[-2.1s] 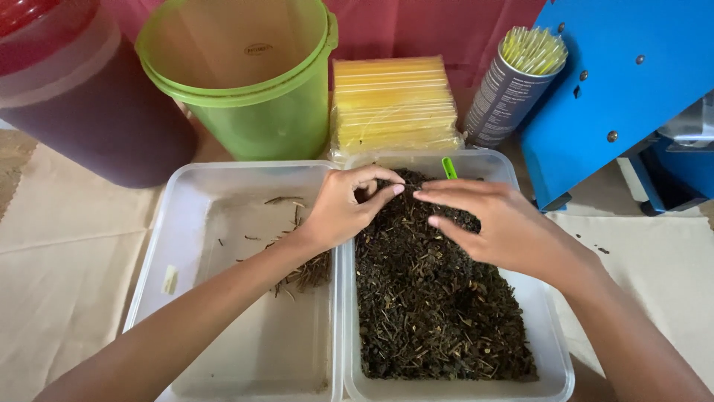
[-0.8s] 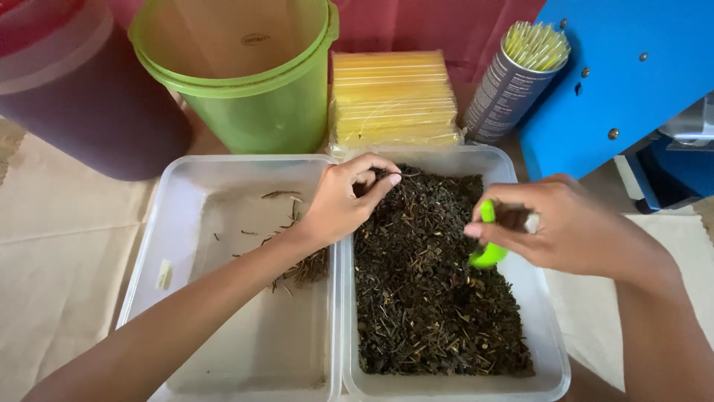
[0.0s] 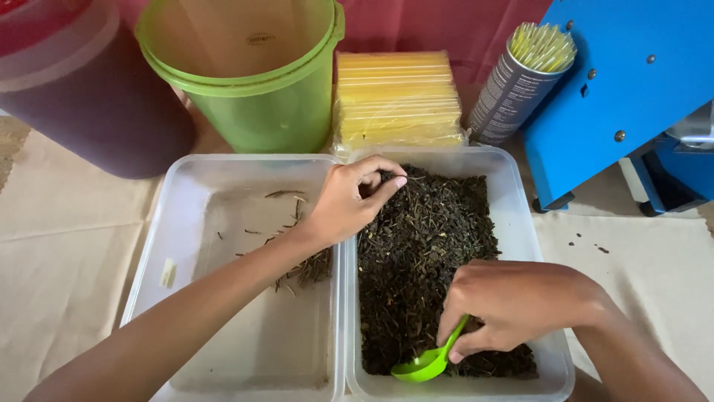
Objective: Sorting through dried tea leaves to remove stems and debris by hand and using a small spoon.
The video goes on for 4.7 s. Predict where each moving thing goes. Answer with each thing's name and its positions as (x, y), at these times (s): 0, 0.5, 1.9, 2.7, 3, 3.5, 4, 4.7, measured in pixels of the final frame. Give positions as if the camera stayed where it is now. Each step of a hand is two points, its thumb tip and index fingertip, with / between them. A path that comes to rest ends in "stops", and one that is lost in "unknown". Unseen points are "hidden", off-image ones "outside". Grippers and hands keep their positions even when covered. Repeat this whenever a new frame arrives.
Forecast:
small green plastic spoon: (433, 356) (406, 320) (463, 328) (446, 224) (449, 231) (430, 347) (409, 283) (454, 208)
bunch of thin brown tea stems: (406, 178) (407, 178) (404, 171) (382, 165) (383, 164) (381, 163) (377, 160) (371, 159)
left hand: (403, 181)/(404, 178) (403, 182)/(405, 179) (402, 176)/(404, 171) (393, 168)/(394, 165) (393, 168)/(395, 165) (394, 167)/(393, 163) (388, 163)/(392, 162) (385, 161)/(386, 160)
right hand: (449, 362)/(442, 359) (420, 325)/(411, 323) (478, 326)/(464, 318) (460, 235)/(447, 221) (475, 240)/(462, 230) (447, 348)/(427, 345) (428, 278)/(417, 275) (474, 208)/(461, 208)

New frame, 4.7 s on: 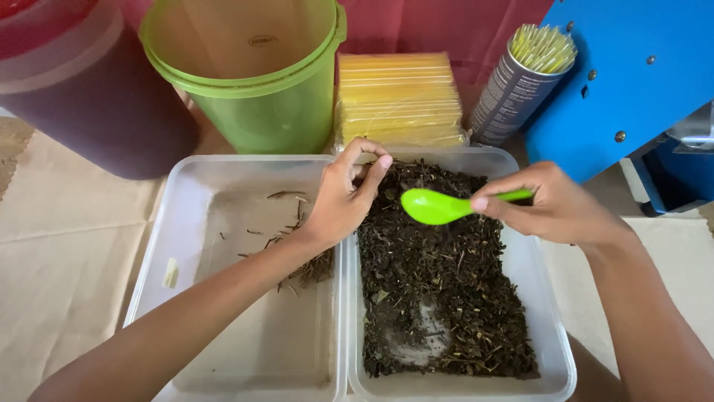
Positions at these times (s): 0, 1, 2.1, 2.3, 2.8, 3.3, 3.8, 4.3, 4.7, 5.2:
small green plastic spoon: (457, 207) (482, 176) (488, 208) (460, 223) stops
bunch of thin brown tea stems: (374, 159) (378, 163) (383, 165) (383, 165) (370, 157) (372, 156) (403, 176) (408, 185) (390, 187) (319, 203)
left hand: (388, 161)/(389, 160) (395, 168)/(395, 164) (398, 170)/(397, 167) (397, 167)/(395, 168) (384, 158)/(383, 158) (387, 157)/(390, 158) (403, 178)/(404, 176) (407, 183)/(414, 180) (383, 189)/(389, 183) (319, 210)/(323, 203)
right hand: (476, 207)/(464, 208) (504, 175)/(497, 165) (478, 189)/(486, 181) (483, 183)/(481, 146) (415, 244)/(400, 219) (419, 189)/(413, 182) (417, 186)/(411, 178) (421, 189)/(416, 185) (402, 192)/(399, 190) (328, 207)/(329, 207)

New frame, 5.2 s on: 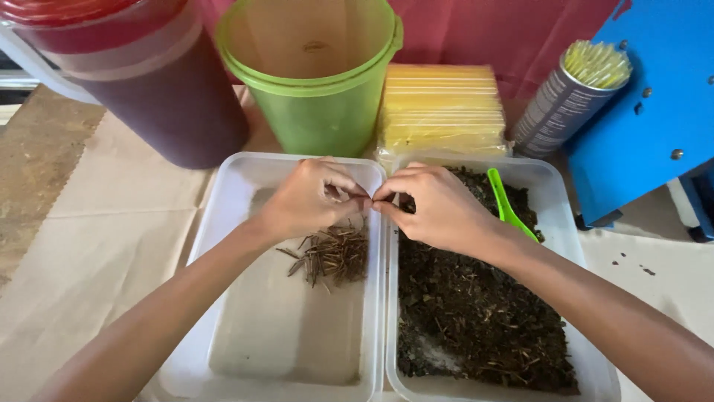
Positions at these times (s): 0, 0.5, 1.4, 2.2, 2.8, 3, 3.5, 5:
bunch of thin brown tea stems: (367, 200) (338, 193) hidden hidden hidden hidden hidden hidden
bunch of thin brown tea stems: hidden hidden (414, 214) (438, 200) (421, 171) (418, 170) (420, 173) (438, 166)
left hand: (367, 206)/(371, 200) (345, 205)/(347, 203) (409, 219)/(408, 215) (447, 203)/(461, 191) (446, 160)/(428, 193) (445, 163)/(416, 195) (448, 160)/(435, 200) (448, 169)/(454, 163)
right hand: (377, 204)/(376, 205) (365, 198)/(364, 193) (446, 193)/(441, 189) (483, 213)/(479, 211) (495, 203)/(486, 200) (499, 218)/(493, 216) (477, 192)/(468, 187) (499, 176)/(490, 163)

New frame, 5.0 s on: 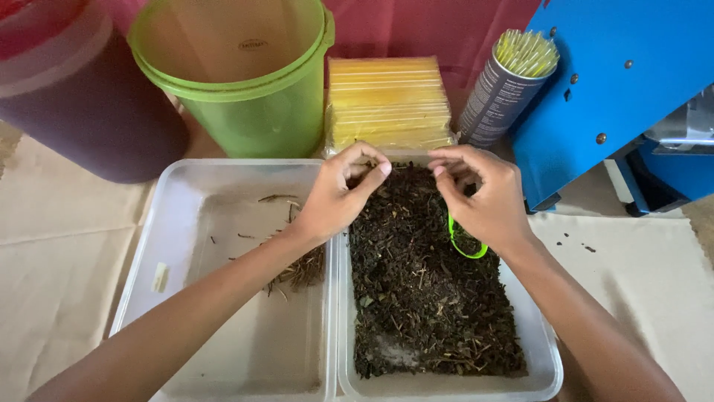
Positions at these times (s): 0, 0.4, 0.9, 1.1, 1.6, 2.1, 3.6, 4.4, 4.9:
small green plastic spoon: (460, 226) (460, 226) (460, 226) (460, 226) (460, 226) (460, 226) (460, 226) (460, 226) (464, 184)
bunch of thin brown tea stems: (377, 165) (367, 160) (381, 168) (387, 172) (406, 188) (403, 186) (368, 156) (387, 167) (406, 195)
left hand: (386, 168)/(393, 161) (379, 160)/(383, 159) (390, 167)/(394, 169) (396, 168)/(402, 166) (401, 189)/(407, 182) (395, 187)/(404, 182) (372, 152)/(378, 146) (385, 169)/(391, 165) (401, 197)/(403, 194)
right hand: (438, 171)/(428, 158) (439, 199)/(431, 200) (426, 188)/(419, 182) (423, 187)/(416, 183) (418, 194)/(415, 188) (425, 185)/(417, 177) (370, 218)/(370, 223) (432, 183)/(426, 177) (457, 170)/(463, 171)

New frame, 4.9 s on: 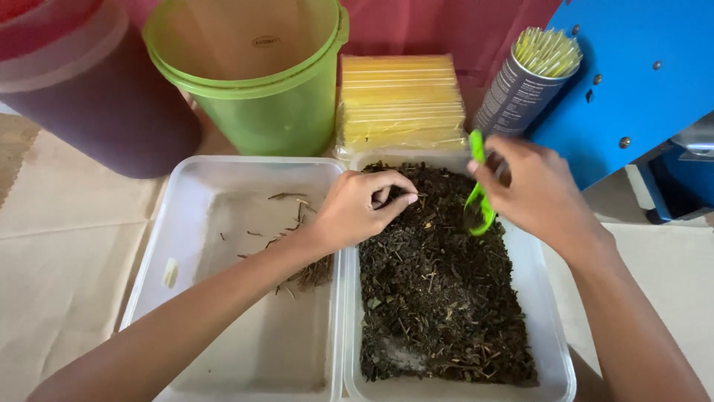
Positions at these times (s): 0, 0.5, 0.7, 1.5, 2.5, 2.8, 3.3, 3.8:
small green plastic spoon: (481, 186) (481, 178) (467, 182) (478, 181) (491, 177) (486, 183) (481, 188) (465, 163)
bunch of thin brown tea stems: (418, 195) (418, 197) (417, 197) (406, 173) (402, 171) (402, 172) (396, 166) (392, 164)
left hand: (413, 197)/(415, 194) (405, 198)/(414, 195) (407, 197)/(413, 194) (402, 177)/(408, 171) (401, 174)/(402, 168) (403, 175)/(408, 170) (394, 171)/(401, 167) (393, 166)/(398, 164)
right hand: (472, 170)/(477, 171) (484, 171)/(473, 157) (476, 191)/(455, 162) (476, 179)/(472, 155) (498, 162)/(500, 157) (486, 177)/(479, 163) (480, 184)/(473, 171) (481, 159)/(486, 156)

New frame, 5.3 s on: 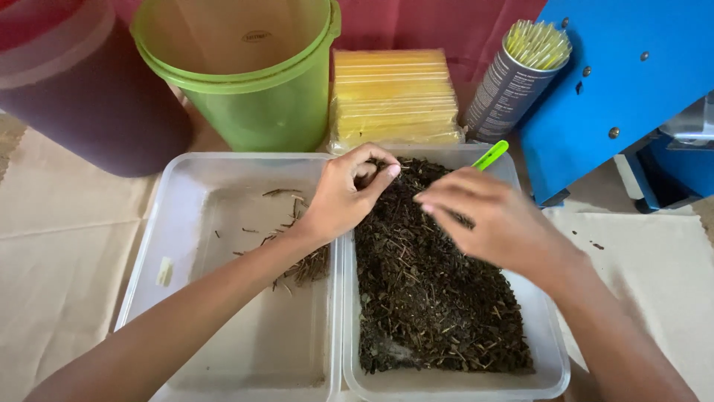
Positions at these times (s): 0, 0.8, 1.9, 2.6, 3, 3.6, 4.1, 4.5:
bunch of thin brown tea stems: (397, 165) (401, 171) (408, 180) (405, 174) (408, 177) stops
right hand: (430, 212)/(417, 202) (450, 187)/(448, 184) (442, 202)/(435, 203) (447, 199)/(428, 194) (444, 204)/(431, 197) (445, 206)/(439, 193) (449, 197)/(439, 196) (446, 193)/(439, 193)

